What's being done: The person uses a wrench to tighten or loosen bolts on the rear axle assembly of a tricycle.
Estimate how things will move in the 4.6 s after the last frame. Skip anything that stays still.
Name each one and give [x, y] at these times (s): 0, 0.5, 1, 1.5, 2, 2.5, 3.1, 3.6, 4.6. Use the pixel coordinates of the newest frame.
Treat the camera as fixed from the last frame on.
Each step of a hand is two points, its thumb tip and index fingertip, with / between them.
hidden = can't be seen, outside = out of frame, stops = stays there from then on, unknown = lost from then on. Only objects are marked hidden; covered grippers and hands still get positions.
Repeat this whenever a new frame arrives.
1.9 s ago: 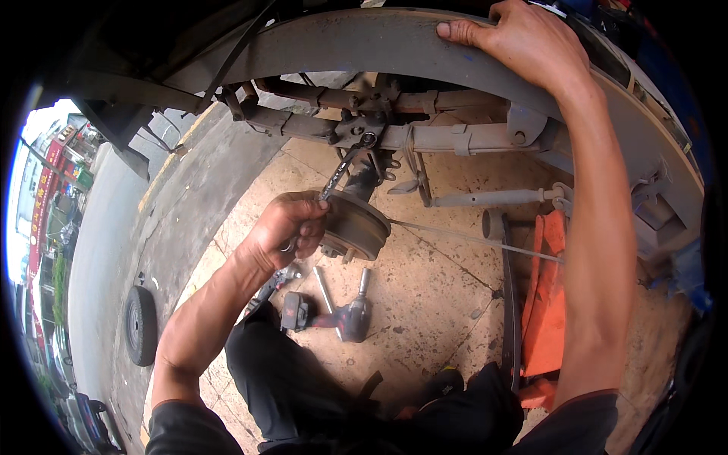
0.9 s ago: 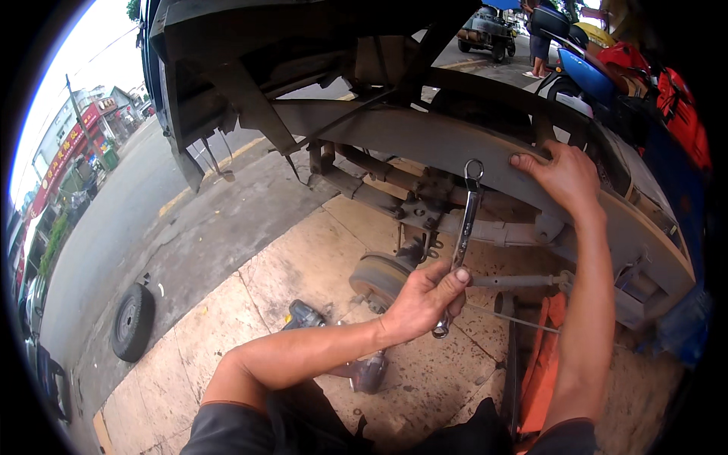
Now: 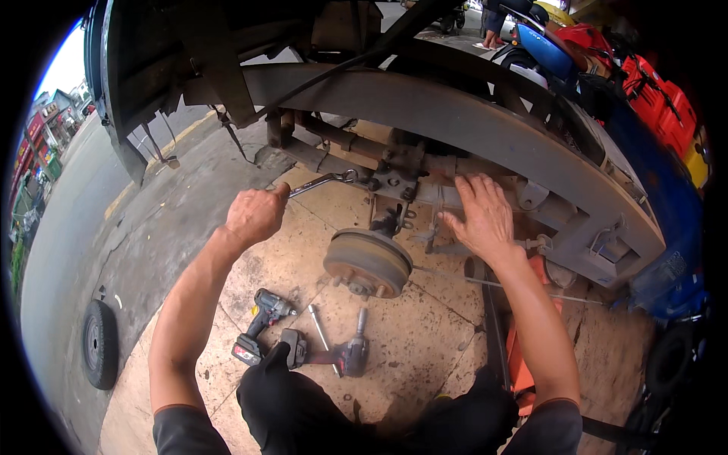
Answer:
silver double-ended ring wrench: [301, 189] [323, 172] [331, 161] [325, 166] [357, 196] [338, 193] [336, 213] [321, 194] [321, 173]
left hand: [276, 203]/[277, 198] [299, 173]/[308, 170] [311, 152]/[320, 149] [310, 155]/[309, 154] [340, 226]/[329, 221] [317, 211]/[310, 206] [322, 227]/[321, 219] [295, 210]/[294, 199] [297, 176]/[300, 171]
right hand: [446, 213]/[462, 179] [419, 209]/[446, 183] [421, 208]/[446, 181] [419, 206]/[446, 190] [419, 199]/[444, 188] [416, 204]/[443, 188] stops

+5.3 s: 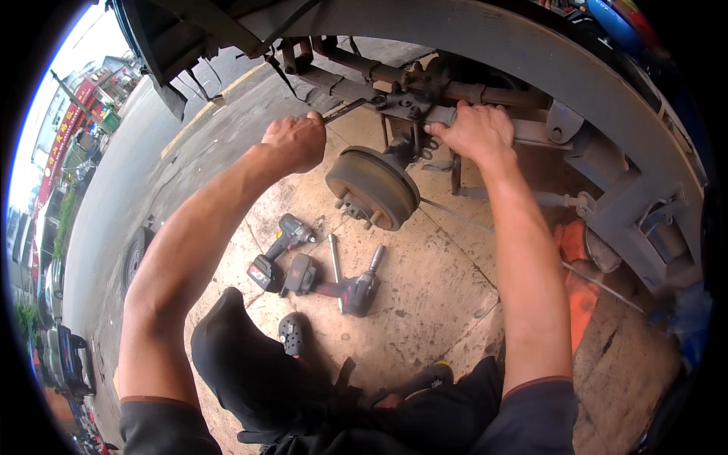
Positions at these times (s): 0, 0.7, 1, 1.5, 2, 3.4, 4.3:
silver double-ended ring wrench: [331, 117] [325, 134] [367, 148] [404, 133] [310, 145] [343, 96] [366, 88]
left hand: [312, 136]/[302, 131] [308, 143]/[311, 158] [368, 159]/[378, 169] [429, 137]/[434, 143] [298, 157]/[285, 158] [328, 87]/[324, 91] [339, 86]/[338, 87]
right hand: [431, 133]/[465, 123] [431, 134]/[465, 122] [432, 132]/[466, 122] [439, 136]/[469, 113] [439, 135]/[470, 111] [393, 101]/[401, 110] [399, 102]/[404, 113]

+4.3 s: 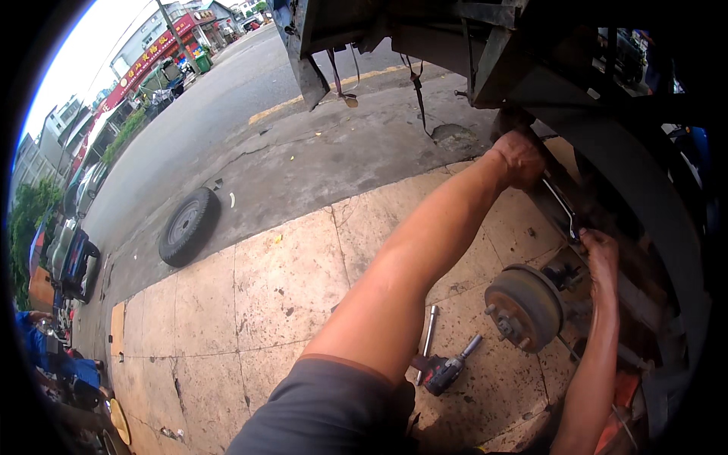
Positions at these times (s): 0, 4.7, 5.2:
silver double-ended ring wrench: [552, 189] [535, 242] [539, 242]
left hand: [528, 171]/[524, 168] [526, 253]/[520, 255] [526, 254]/[520, 256]

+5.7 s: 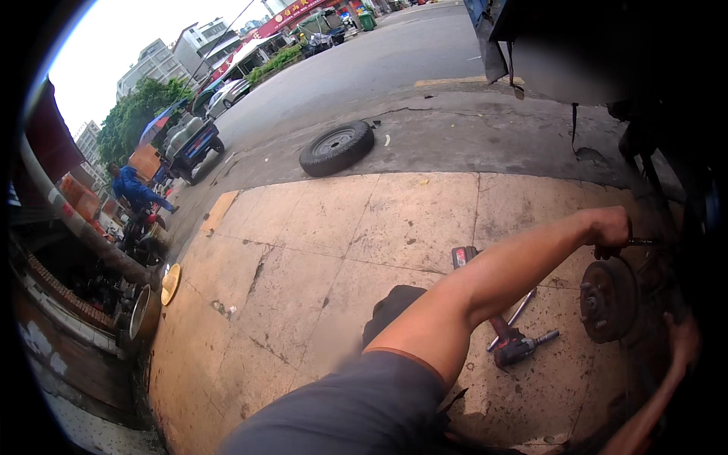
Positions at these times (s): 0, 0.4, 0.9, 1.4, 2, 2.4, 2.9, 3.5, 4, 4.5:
silver double-ended ring wrench: [635, 242] [633, 238] [641, 263] [658, 282] [616, 210] [631, 204] [629, 205] [637, 219] [628, 222] [635, 239]
left hand: [619, 246]/[614, 256] [625, 244]/[618, 251] [637, 269]/[634, 279] [666, 292]/[661, 301] [612, 217]/[598, 207] [625, 194]/[615, 190] [623, 194]/[616, 191] [621, 226]/[611, 220] [617, 220]/[606, 230] [629, 244]/[628, 251]
right hand: [671, 321]/[693, 308] [665, 308]/[686, 308] [661, 306]/[682, 305] [661, 306]/[684, 305] [662, 311]/[684, 308] [662, 307]/[684, 304] [662, 307]/[684, 305] [664, 296]/[681, 301] [660, 300]/[677, 306] [664, 303]/[679, 310]

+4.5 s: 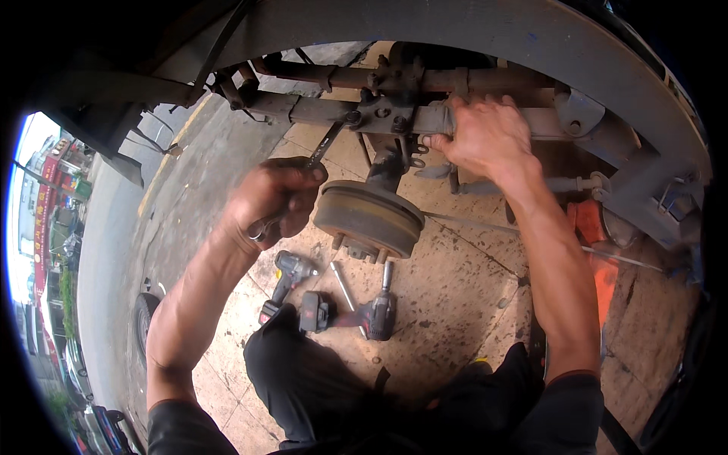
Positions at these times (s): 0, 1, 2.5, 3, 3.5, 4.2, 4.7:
silver double-ended ring wrench: [315, 159] [276, 165] [308, 115] [308, 118] [288, 124] [300, 163] [318, 167]
left hand: [314, 174]/[321, 180] [289, 185]/[278, 192] [289, 111]/[288, 115] [291, 118]/[285, 124] [265, 136]/[257, 144] [292, 194]/[269, 208] [317, 178]/[315, 188]

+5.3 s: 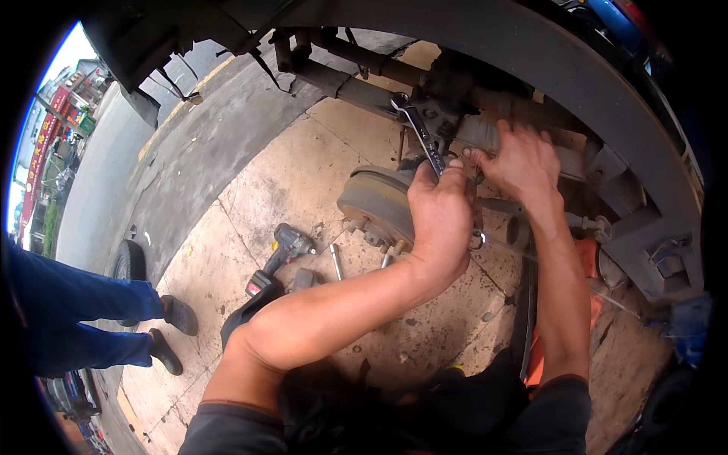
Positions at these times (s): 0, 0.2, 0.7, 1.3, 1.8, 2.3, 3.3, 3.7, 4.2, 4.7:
silver double-ended ring wrench: [435, 162] [415, 152] [330, 120] [353, 90] [351, 87] [349, 92] [372, 121] [347, 139] [368, 140] [442, 145]
left hand: [461, 158]/[462, 168] [420, 163]/[420, 192] [323, 131]/[305, 133] [341, 87]/[326, 90] [332, 80]/[331, 79] [332, 88]/[325, 90] [343, 152]/[333, 156] [341, 157]/[324, 175] [367, 149]/[371, 158] [459, 140]/[462, 145]
right hand: [479, 152]/[504, 126] [475, 151]/[504, 120] [476, 151]/[506, 125] [476, 152]/[505, 125] [476, 155]/[506, 127] [477, 155]/[507, 124] [470, 140]/[497, 123] [465, 150]/[498, 127] [470, 148]/[503, 126] [476, 149]/[504, 127]

